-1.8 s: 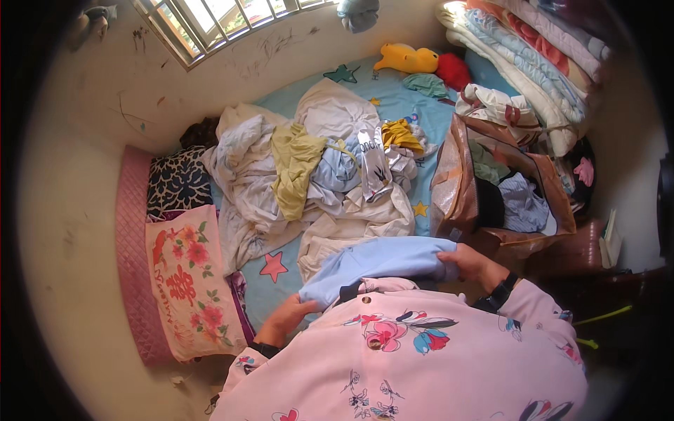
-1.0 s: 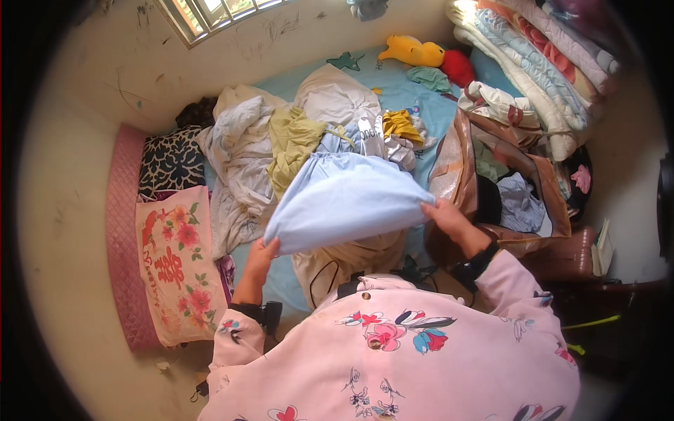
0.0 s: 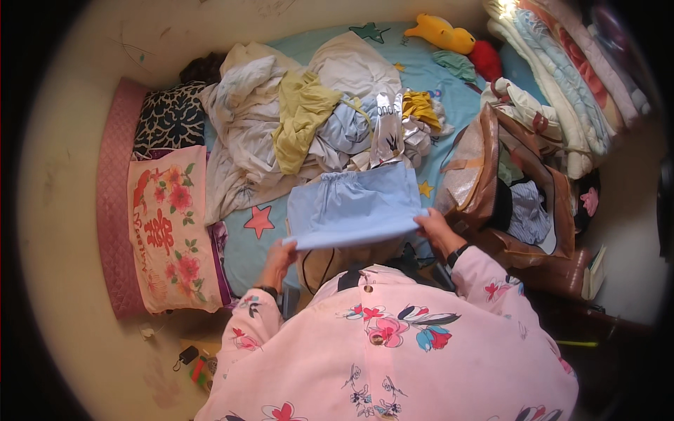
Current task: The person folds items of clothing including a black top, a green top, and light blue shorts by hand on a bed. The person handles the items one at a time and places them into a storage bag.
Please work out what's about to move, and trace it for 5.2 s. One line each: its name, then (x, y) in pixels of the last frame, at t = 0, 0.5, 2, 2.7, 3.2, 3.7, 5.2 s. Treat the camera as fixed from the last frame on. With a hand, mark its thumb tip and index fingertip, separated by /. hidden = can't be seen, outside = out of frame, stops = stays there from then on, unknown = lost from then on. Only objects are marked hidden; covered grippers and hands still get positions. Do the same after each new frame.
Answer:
light blue shorts: (354, 207) (346, 164) (354, 217) (354, 222) (368, 218) (339, 215) (333, 225)
left hand: (288, 238)/(288, 237) (257, 204)/(257, 195) (321, 242)/(306, 223) (301, 240)/(283, 239) (320, 242)/(304, 239) (321, 239)/(321, 238) (297, 252)/(307, 237)
right hand: (408, 215)/(410, 210) (431, 172)/(428, 153) (393, 221)/(399, 202) (403, 222)/(406, 219) (423, 216)/(427, 212) (347, 225)/(344, 210) (353, 206)/(348, 184)

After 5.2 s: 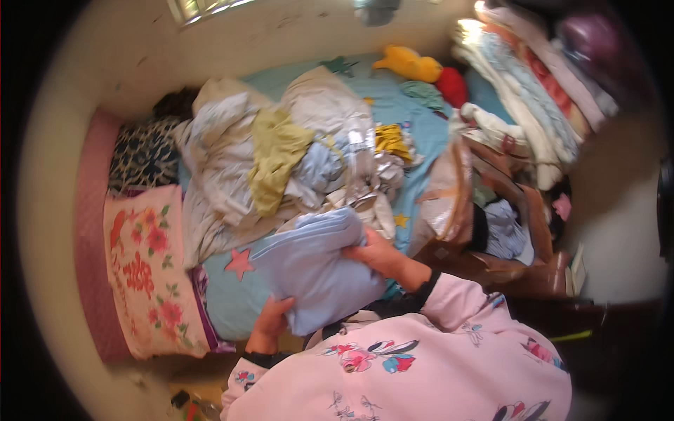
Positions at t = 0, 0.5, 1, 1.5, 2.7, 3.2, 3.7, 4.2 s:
light blue shorts: (318, 268) (378, 275) (506, 282) (511, 205) (468, 188) (472, 179) (470, 182) (482, 183)
left hand: (286, 298)/(292, 281) (311, 253)/(316, 244) (438, 260)/(444, 249) (403, 231)/(404, 216) (444, 183)/(433, 188) (449, 196)/(440, 199) (440, 192)/(432, 185) (402, 220)/(397, 211)
right hand: (337, 250)/(330, 228) (384, 257)/(402, 212) (453, 263)/(451, 246) (511, 198)/(508, 186) (477, 177)/(479, 175) (448, 178)/(456, 164) (441, 184)/(445, 171) (446, 210)/(441, 201)

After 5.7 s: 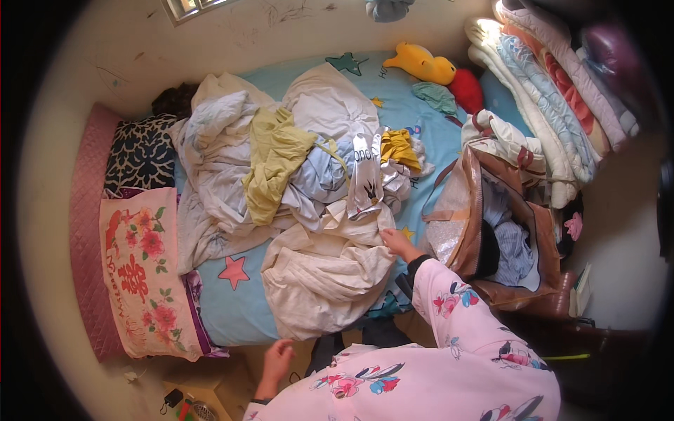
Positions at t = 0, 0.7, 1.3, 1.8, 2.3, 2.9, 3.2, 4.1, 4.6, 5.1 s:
white printed satin shorts: (365, 174) (353, 181) (338, 326) (301, 291) (298, 307) (282, 253) (292, 270) (290, 253) (300, 201) (316, 283)
left hand: (281, 347)/(283, 341) (300, 343)/(299, 336) (324, 307)/(331, 292) (262, 243)/(281, 230) (265, 251)/(260, 244) (199, 201)/(187, 195) (192, 182)/(196, 177) (143, 152)/(150, 152) (183, 201)/(181, 190) (269, 330)/(269, 321)
right hand: (371, 232)/(371, 231) (335, 236)/(338, 232) (340, 316)/(330, 296) (346, 247)/(327, 230) (370, 251)/(337, 215) (413, 214)/(432, 200) (405, 233)/(406, 215) (473, 220)/(496, 205) (474, 197)/(481, 187) (385, 323)/(384, 317)

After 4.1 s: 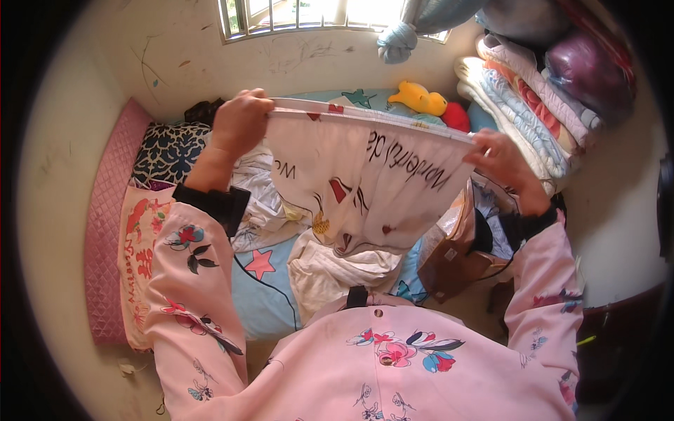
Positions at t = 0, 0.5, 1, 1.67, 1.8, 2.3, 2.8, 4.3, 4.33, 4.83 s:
white printed satin shorts: (360, 179) (365, 152) (348, 257) (353, 247) (351, 247) (369, 222) (409, 265) (378, 256) stops
left hand: (258, 110)/(262, 113) (273, 155)/(274, 147) (297, 311)/(297, 304) (307, 270)/(303, 266) (301, 263)/(299, 251) (289, 216)/(295, 205) (364, 322)/(373, 332) (353, 227)/(347, 223) (353, 226)/(347, 222) (352, 233)/(353, 230)
right hand: (460, 158)/(471, 152) (460, 157)/(463, 152) (403, 299)/(401, 295) (393, 259)/(394, 254) (396, 241)/(396, 234) (446, 199)/(440, 195) (404, 190)/(393, 184) (392, 243)/(386, 212) (394, 239)/(387, 213) (391, 234)/(386, 198)

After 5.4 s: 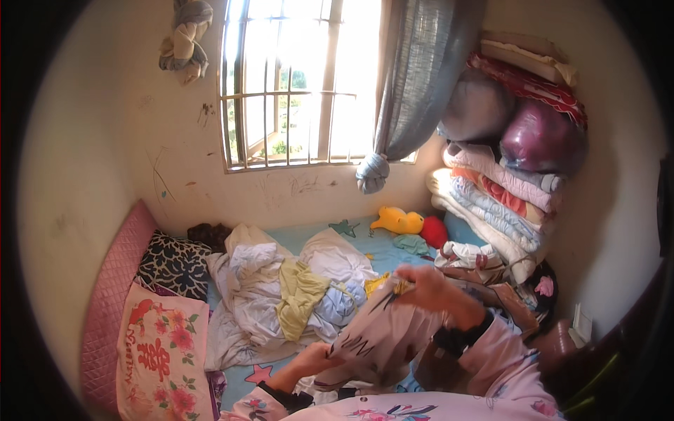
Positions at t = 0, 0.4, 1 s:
white printed satin shorts: (377, 337) (409, 283) (415, 299)
left hand: (338, 360)/(339, 355) (335, 327)/(340, 323) (336, 325)/(340, 328)
right hand: (388, 300)/(389, 283) (444, 215)/(440, 212) (463, 207)/(454, 202)

